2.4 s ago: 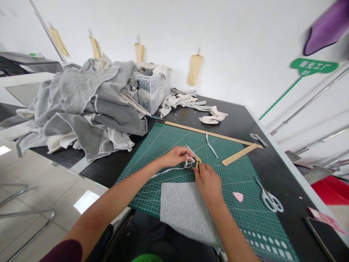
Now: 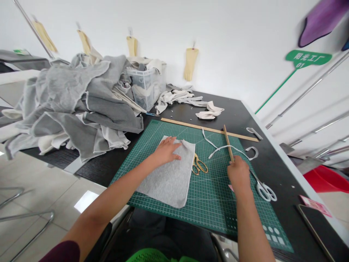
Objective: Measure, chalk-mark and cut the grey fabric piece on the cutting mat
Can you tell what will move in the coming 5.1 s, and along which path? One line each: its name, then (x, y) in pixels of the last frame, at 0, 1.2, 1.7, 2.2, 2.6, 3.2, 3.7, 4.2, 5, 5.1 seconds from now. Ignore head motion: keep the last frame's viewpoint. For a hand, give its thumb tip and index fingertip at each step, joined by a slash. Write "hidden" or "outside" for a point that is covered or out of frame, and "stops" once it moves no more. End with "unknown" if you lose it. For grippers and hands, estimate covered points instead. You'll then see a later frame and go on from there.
grey fabric piece: (170, 172) (171, 161) (165, 159) (169, 159) (171, 158) (182, 157) (175, 157) (176, 159) (171, 167) (171, 167)
short wooden ruler: (228, 145) (219, 146) (245, 138) (207, 138) (194, 134) (186, 147) (179, 154) (175, 160) (167, 169) (167, 169)
long thin fabric strip: (236, 148) (236, 148) (239, 141) (254, 162) stops
left hand: (180, 158)/(181, 146) (189, 158)/(192, 147) (181, 151)/(181, 142) (189, 176)/(196, 156) (193, 169)/(191, 158) (190, 170)/(185, 174) (183, 160)/(183, 155) (179, 164)/(177, 163) (179, 175)/(176, 167) (177, 176)/(176, 166)
right hand: (230, 162)/(231, 157) (215, 150)/(215, 155) (239, 147)/(237, 151) (205, 153)/(200, 155) (202, 156)/(199, 161) (214, 155)/(211, 156) (206, 159)/(198, 151) (200, 166)/(197, 164) (194, 168)/(191, 167) (195, 168)/(192, 168)

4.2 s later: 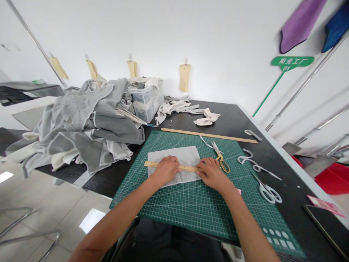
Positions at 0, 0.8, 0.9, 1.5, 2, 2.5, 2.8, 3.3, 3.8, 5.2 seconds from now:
grey fabric piece: (174, 165) (172, 172) stops
short wooden ruler: (174, 167) (169, 175) (169, 175) (173, 173) (171, 179) (171, 183) (171, 183) (174, 182) (176, 184) (176, 186)
left hand: (179, 170)/(177, 170) (179, 182)/(177, 174) (178, 182)/(177, 173) (180, 178)/(178, 175) (183, 184)/(179, 178) (186, 190)/(181, 185) (185, 187)/(183, 184) (184, 189)/(182, 184) (179, 183)/(171, 168) (174, 177)/(172, 166)
right hand: (199, 171)/(197, 169) (194, 173)/(191, 172) (195, 174)/(192, 173) (195, 178)/(193, 176) (197, 180)/(197, 178) (196, 190)/(199, 186) (196, 188)/(197, 184) (200, 183)/(200, 184) stops

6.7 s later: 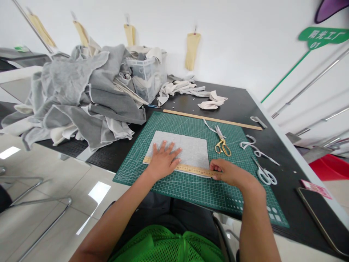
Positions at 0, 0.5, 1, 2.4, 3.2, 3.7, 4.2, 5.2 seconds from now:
short wooden ruler: (182, 167) (181, 168) (179, 167) (181, 168) (176, 167) (176, 167) (176, 166) (178, 160)
left hand: (179, 160)/(181, 149) (181, 162)/(181, 149) (182, 163)/(180, 149) (184, 167)/(184, 157) (192, 181)/(191, 156) (192, 182)/(191, 157) (186, 174)/(186, 166) (185, 165)/(184, 163)
right hand: (215, 177)/(213, 175) (212, 170)/(209, 169) (207, 173)/(206, 172) (213, 167)/(207, 168) (203, 176)/(199, 173) (192, 160)/(197, 148) (198, 171)/(196, 169) (197, 166)/(192, 161)

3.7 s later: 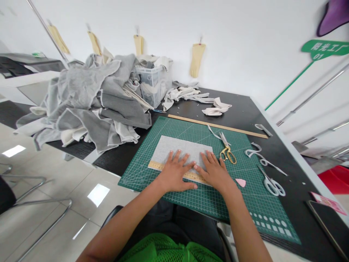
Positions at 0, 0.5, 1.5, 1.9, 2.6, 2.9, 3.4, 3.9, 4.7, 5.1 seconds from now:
short wooden ruler: (181, 173) (181, 172) (183, 166) stops
left hand: (197, 189)/(196, 163) (192, 181)/(191, 172) (190, 171)/(189, 169) (190, 169)/(188, 169) (189, 170)/(189, 169) (190, 170)/(189, 170) (191, 172)/(191, 166) (191, 172)/(190, 167) (191, 174)/(184, 153) (190, 175)/(183, 153)
right hand: (197, 166)/(201, 154) (203, 178)/(202, 175) (202, 173)/(197, 167) (202, 174)/(197, 166) (204, 174)/(199, 166) (204, 173)/(199, 166) (203, 170)/(199, 170) stops

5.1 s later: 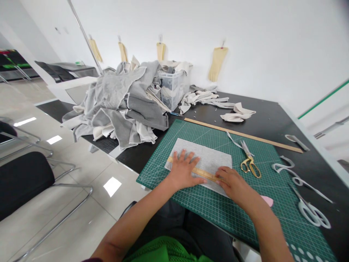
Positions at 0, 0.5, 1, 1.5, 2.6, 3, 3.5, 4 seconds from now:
short wooden ruler: (199, 172) (199, 172) (199, 172) (192, 174) stops
right hand: (219, 180)/(215, 179) (220, 180)/(213, 178) (218, 181)/(213, 178) (214, 182)/(208, 179) (211, 184)/(204, 177) (212, 184)/(204, 177) (210, 179)/(212, 166) (218, 172)/(222, 161)

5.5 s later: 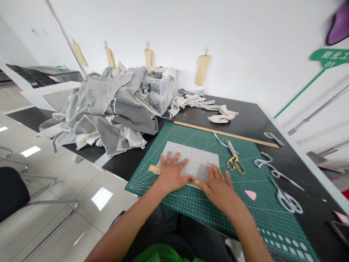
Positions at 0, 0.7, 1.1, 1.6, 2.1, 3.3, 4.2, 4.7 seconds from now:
left hand: (193, 178)/(188, 159) (196, 181)/(189, 159) (197, 181)/(195, 165) (198, 187)/(195, 166) (198, 187)/(195, 166) (197, 182)/(195, 166) (196, 180)/(196, 166) (196, 180)/(196, 166)
right hand: (197, 182)/(207, 167) (202, 180)/(198, 181) (201, 180)/(198, 182) (205, 182)/(202, 183) (206, 182)/(204, 183) unknown

